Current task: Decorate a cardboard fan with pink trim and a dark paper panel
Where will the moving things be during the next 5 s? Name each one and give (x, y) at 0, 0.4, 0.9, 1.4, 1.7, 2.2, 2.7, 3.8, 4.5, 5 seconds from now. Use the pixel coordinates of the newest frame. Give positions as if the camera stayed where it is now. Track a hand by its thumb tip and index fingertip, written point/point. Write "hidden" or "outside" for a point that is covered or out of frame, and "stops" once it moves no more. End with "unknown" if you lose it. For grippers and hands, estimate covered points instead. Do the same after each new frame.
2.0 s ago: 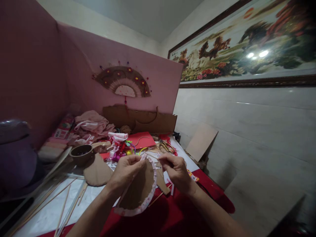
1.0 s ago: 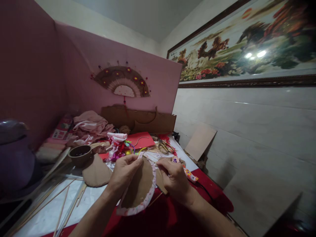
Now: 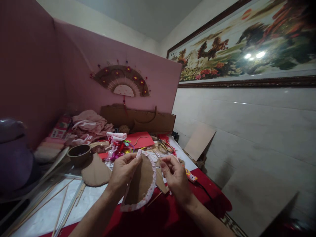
cardboard fan with pink trim: (141, 182) (142, 180) (147, 178) (150, 174) (151, 172) (153, 169) (157, 161) (157, 157) (147, 146) (148, 149)
thin wooden stick: (157, 155) (156, 156) (160, 157) (163, 156) (165, 155) (167, 152) (173, 146) (171, 145) (193, 147) (178, 154)
left hand: (143, 156)/(144, 158) (142, 154)/(141, 151) (136, 152)/(139, 157) (149, 160)/(148, 170) (148, 158)/(148, 166) (151, 162)/(153, 167) (144, 156)/(145, 160) (149, 161)/(154, 161) (139, 155)/(139, 159) (142, 157)/(140, 161)
right hand: (160, 162)/(159, 165) (153, 164)/(158, 172) (157, 163)/(162, 171) (161, 159)/(166, 168) (161, 158)/(165, 169) (163, 156)/(166, 166) (169, 152)/(171, 162) (169, 147)/(168, 156) (190, 148)/(187, 150) (174, 156)/(172, 159)

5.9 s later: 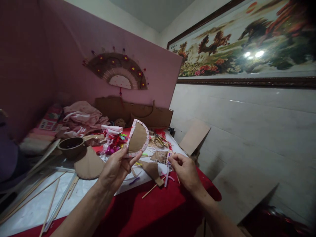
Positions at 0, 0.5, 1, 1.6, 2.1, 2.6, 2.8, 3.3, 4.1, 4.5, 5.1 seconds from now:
cardboard fan with pink trim: (138, 138) (137, 137) (153, 141) (153, 144) (154, 139) (143, 140) (143, 140) (142, 142) stops
floral hot glue gun: (170, 159) (174, 160) (177, 161) (199, 147) (206, 153) (160, 165) (157, 164) (157, 163) (156, 167) (155, 168) (158, 168)
left hand: (129, 147)/(130, 149) (127, 147)/(129, 149) (147, 144)/(149, 142) (149, 147)/(150, 146) (148, 144)/(150, 144) (138, 153)/(136, 153) (139, 153)/(136, 152) (139, 151)/(142, 149) (142, 150)/(141, 154) (143, 151)/(144, 153) (144, 151)/(144, 154)
right hand: (169, 157)/(169, 163) (175, 163)/(173, 156) (176, 164)/(172, 158) (195, 149)/(190, 148) (187, 155)/(184, 158) (151, 168)/(149, 176) (150, 167)/(149, 177) (153, 167)/(151, 173) (153, 173)/(152, 178) (153, 173)/(154, 180) (154, 173)/(155, 181)

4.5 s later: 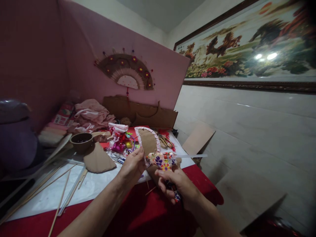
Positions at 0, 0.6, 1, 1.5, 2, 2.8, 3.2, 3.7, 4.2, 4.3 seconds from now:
floral hot glue gun: (164, 163) (166, 164) (165, 163) (166, 164) (167, 166) (167, 166) (166, 164) (173, 160) (185, 155) (183, 156)
right hand: (158, 170)/(158, 177) (159, 170)/(160, 178) (159, 171)/(160, 178) (159, 172)/(161, 180) (160, 176)/(161, 183) (161, 176)/(163, 185) (159, 172)/(161, 181) (167, 163)/(162, 169) (185, 159)/(183, 155) (184, 161)/(182, 156)

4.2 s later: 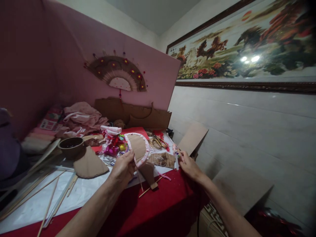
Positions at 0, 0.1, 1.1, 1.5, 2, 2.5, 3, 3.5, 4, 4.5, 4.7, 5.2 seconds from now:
cardboard fan with pink trim: (138, 147) (138, 147) (124, 141) (131, 144) (126, 142) (129, 143) stops
thin wooden stick: (141, 184) (141, 184) (137, 165) (140, 168) (155, 160) (139, 166) (138, 165) (138, 165) (139, 164) (139, 164) (139, 164) (144, 164)
floral hot glue gun: (178, 155) (176, 156) (176, 162) stops
yellow-green pipe cleaner: hidden hidden (135, 159) (134, 162) (145, 172) (140, 170) stops
left hand: (137, 153)/(138, 151) (137, 153)/(138, 151) (124, 145)/(125, 147) (132, 148)/(130, 152) (127, 147)/(128, 145) (130, 148)/(129, 152) stops
right hand: (178, 159)/(176, 155) (178, 161)/(176, 156) (146, 176)/(142, 172) (149, 178)/(144, 177) (159, 162)/(156, 164) (149, 174)/(146, 176) (148, 175)/(144, 176) (148, 174)/(144, 175) (149, 172)/(145, 174) (148, 171)/(145, 174) (147, 171)/(146, 176) (151, 161)/(152, 167)

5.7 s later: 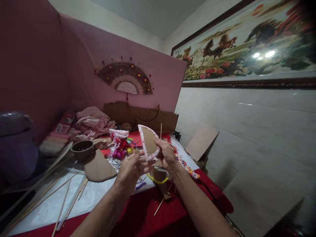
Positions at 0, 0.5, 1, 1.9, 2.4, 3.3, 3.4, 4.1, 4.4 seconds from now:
cardboard fan with pink trim: (150, 141) (152, 142) (154, 144) (155, 143) (155, 144) (154, 145) (154, 145) (132, 149) (130, 149)
thin wooden stick: (161, 137) (164, 137) (167, 139) (168, 140) (167, 142) (167, 142) (168, 142) (155, 150) (154, 157)
left hand: (145, 151)/(148, 154) (151, 157)/(153, 158) (153, 159)/(153, 162) (153, 160)/(152, 165) (154, 160)/(152, 166) (154, 159)/(152, 167) (154, 158)/(151, 167) (138, 150)/(135, 153) (138, 150)/(134, 153)
right hand: (155, 139)/(156, 145) (158, 139)/(160, 147) (160, 141)/(163, 149) (161, 142)/(162, 150) (161, 144)/(163, 152) (161, 144)/(158, 150) (161, 143)/(158, 150) (157, 147)/(156, 152) (161, 163)/(156, 161)

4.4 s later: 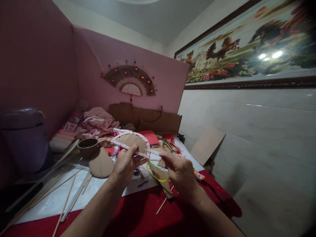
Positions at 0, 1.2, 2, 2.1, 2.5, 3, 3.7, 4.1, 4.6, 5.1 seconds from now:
thin wooden stick: (156, 153) (156, 159) (155, 157) (155, 157) (155, 154) (160, 152) (158, 156) (157, 162) (154, 165) (156, 167)
right hand: (163, 159)/(158, 157) (164, 168)/(158, 165) (166, 165)/(158, 159) (166, 165)/(158, 158) (167, 166)/(158, 156) (171, 163)/(163, 153) (168, 164)/(161, 160) (166, 170)/(159, 168) (162, 171)/(156, 171) (163, 171)/(157, 171)

